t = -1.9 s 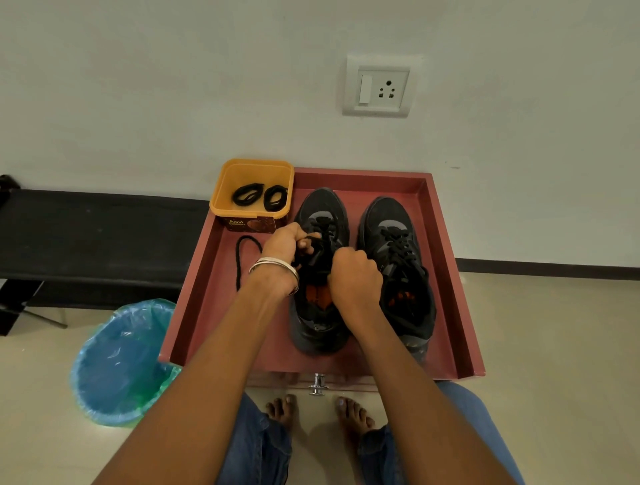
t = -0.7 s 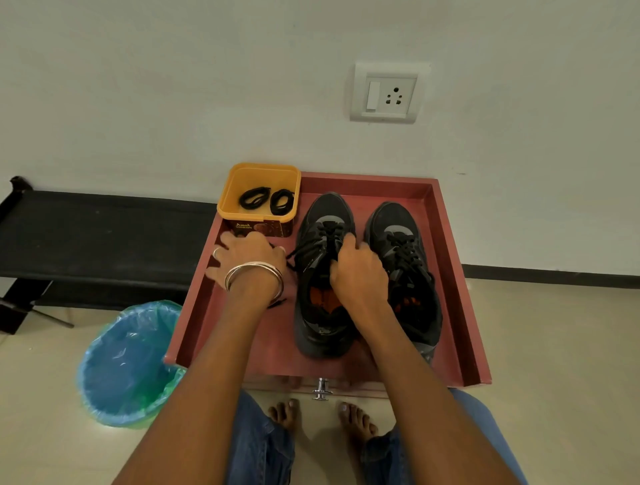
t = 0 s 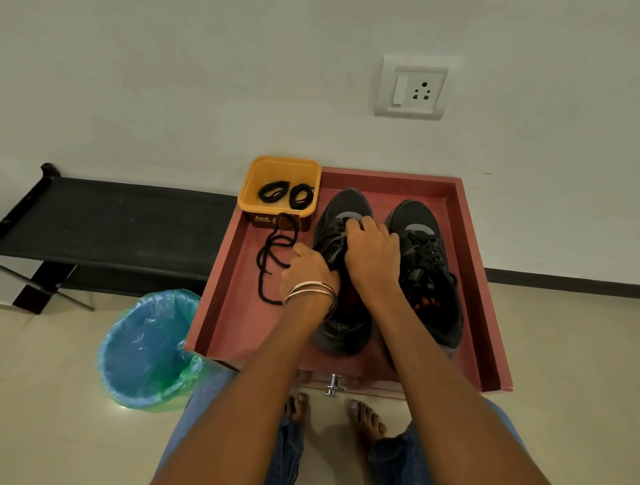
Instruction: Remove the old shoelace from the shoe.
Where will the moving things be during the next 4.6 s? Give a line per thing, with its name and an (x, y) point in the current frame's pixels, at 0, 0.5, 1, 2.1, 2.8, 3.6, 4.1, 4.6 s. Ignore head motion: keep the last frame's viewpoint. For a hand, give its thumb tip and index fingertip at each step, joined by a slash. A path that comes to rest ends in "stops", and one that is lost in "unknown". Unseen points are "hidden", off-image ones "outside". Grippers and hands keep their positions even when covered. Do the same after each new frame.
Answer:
black shoelace: (282, 245) (319, 240) (309, 243) (336, 235) (314, 242) (316, 241) (354, 225) (331, 240)
left hand: (334, 268)/(300, 254) (328, 266)/(306, 263) (325, 263)/(316, 260) (319, 259)/(314, 261) (320, 261)/(316, 261) (321, 262)/(315, 258) (317, 265)/(314, 261) (323, 266)/(317, 260)
right hand: (358, 237)/(354, 225) (367, 231)/(367, 227) (350, 232)/(350, 222) (388, 210)/(380, 219) (350, 235)/(349, 231) (352, 246)/(345, 234) (388, 201)/(387, 200) (350, 236)/(349, 231)

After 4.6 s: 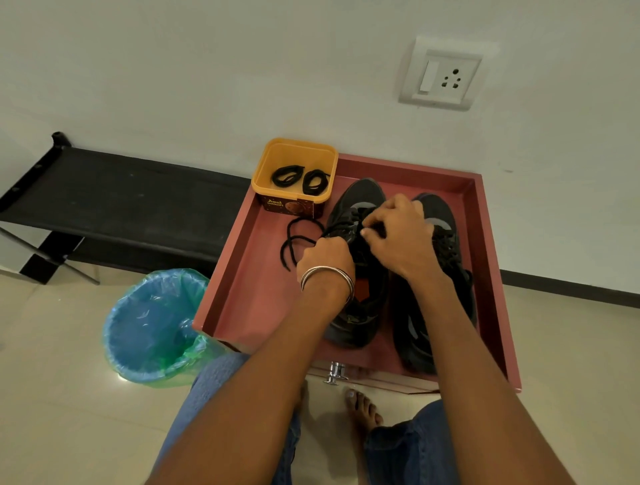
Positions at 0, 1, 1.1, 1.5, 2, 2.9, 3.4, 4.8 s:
black shoelace: (345, 228) (342, 227) (345, 227) (369, 228) (363, 218) (311, 239) (350, 220) (313, 234)
left hand: (335, 254)/(329, 248) (334, 251)/(329, 248) (334, 251)/(329, 247) (332, 251)/(327, 248) (356, 252)/(327, 251) (362, 215)/(357, 213) (339, 213)/(346, 204) (363, 215)/(360, 215)
right hand: (365, 226)/(365, 220) (362, 238)/(361, 229) (366, 229)/(366, 230) (407, 214)/(403, 222) (380, 214)/(388, 208) (382, 254)/(389, 257) (384, 256)/(382, 258) (390, 253)/(389, 248)

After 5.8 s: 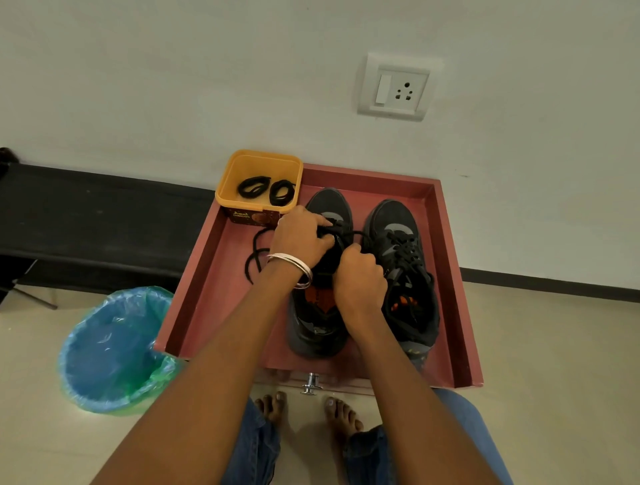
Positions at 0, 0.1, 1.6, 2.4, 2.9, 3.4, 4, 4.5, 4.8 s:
black shoelace: (326, 231) (324, 229) (313, 227) (306, 213) (279, 236) (315, 236) (271, 250) (293, 230) (284, 237)
left hand: (331, 232)/(328, 220) (331, 225)/(323, 221) (327, 229)/(320, 223) (297, 200)/(309, 206) (269, 188)/(278, 200) (314, 261)/(301, 253) (310, 274)/(293, 263) (309, 274)/(289, 258) (308, 273)/(290, 259)
right hand: (353, 259)/(354, 254) (353, 259)/(356, 253) (352, 260)/(354, 256) (352, 261)/(351, 257) (350, 262)/(351, 257) (333, 247)/(330, 227) (330, 228)/(334, 225) (331, 222)/(324, 211) (327, 232)/(329, 232)

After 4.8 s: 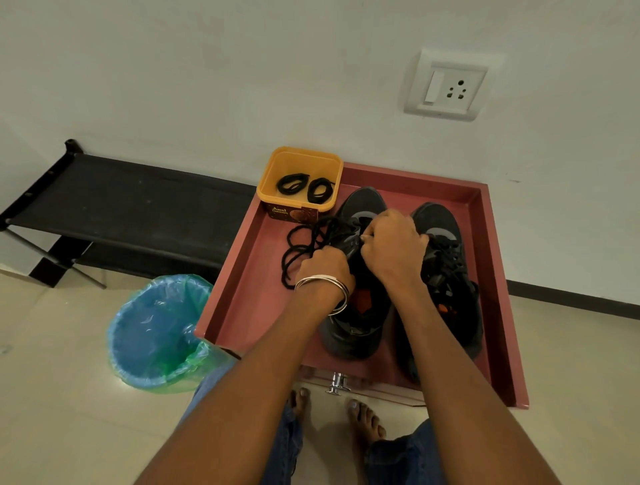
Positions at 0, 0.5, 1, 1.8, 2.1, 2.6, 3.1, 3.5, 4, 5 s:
black shoelace: (322, 235) (356, 227) (330, 234) (330, 233) (379, 218) (343, 230) (387, 232) (379, 230) (375, 232) (359, 226)
left hand: (345, 273)/(327, 257) (343, 274)/(327, 259) (346, 273)/(328, 255) (345, 274)/(325, 257) (341, 273)/(325, 256) (343, 275)/(325, 256) (341, 274)/(324, 256) (363, 278)/(335, 269) (366, 226)/(374, 220) (347, 210)/(340, 215)
right hand: (366, 233)/(368, 233) (414, 206)/(423, 197) (374, 231)/(373, 239) (368, 236)/(370, 235) (418, 191)/(406, 186) (367, 235)/(368, 228) (430, 221)/(422, 214) (402, 218)/(408, 224) (376, 269)/(386, 265) (381, 265)/(388, 268)

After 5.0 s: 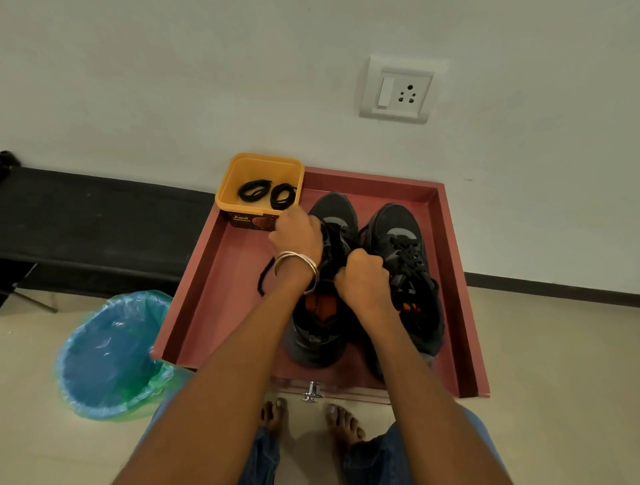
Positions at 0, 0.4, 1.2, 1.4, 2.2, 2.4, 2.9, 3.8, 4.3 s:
black shoelace: (322, 230) (319, 226) (338, 237) (300, 240) (282, 243) (282, 241) (285, 218) (308, 238) (288, 235)
left hand: (309, 214)/(303, 220) (306, 211)/(318, 203) (335, 225)/(326, 223) (299, 210)/(301, 225) (325, 227)/(325, 224) (333, 225)/(327, 225) (260, 186)/(266, 190) (312, 218)/(314, 233) (279, 176)/(284, 186)

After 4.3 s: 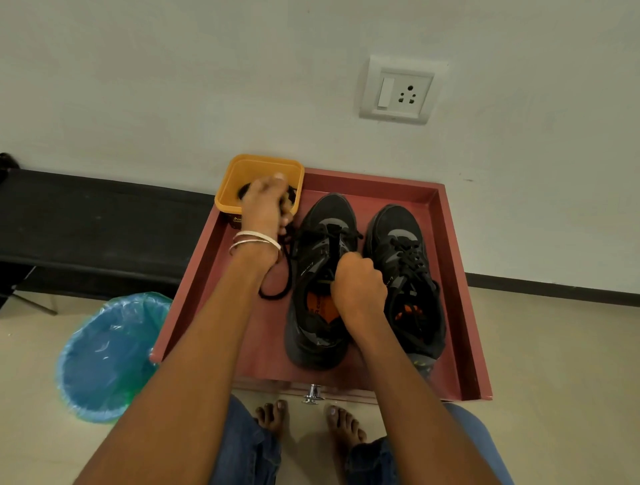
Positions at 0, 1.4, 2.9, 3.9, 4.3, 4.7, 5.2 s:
black shoelace: (289, 236) (307, 230) (276, 249) (276, 243) (268, 265) (267, 266) (276, 256)
left hand: (280, 177)/(285, 186) (311, 213)/(312, 220) (269, 210)/(267, 219) (325, 289)/(304, 264) (319, 285)/(295, 247) (319, 280)/(302, 273) (322, 285)/(300, 267)
right hand: (349, 274)/(347, 272) (349, 267)/(351, 262) (351, 276)/(357, 263) (335, 253)/(327, 230) (337, 241)/(334, 230) (339, 228)/(348, 225) (336, 242)/(330, 231)

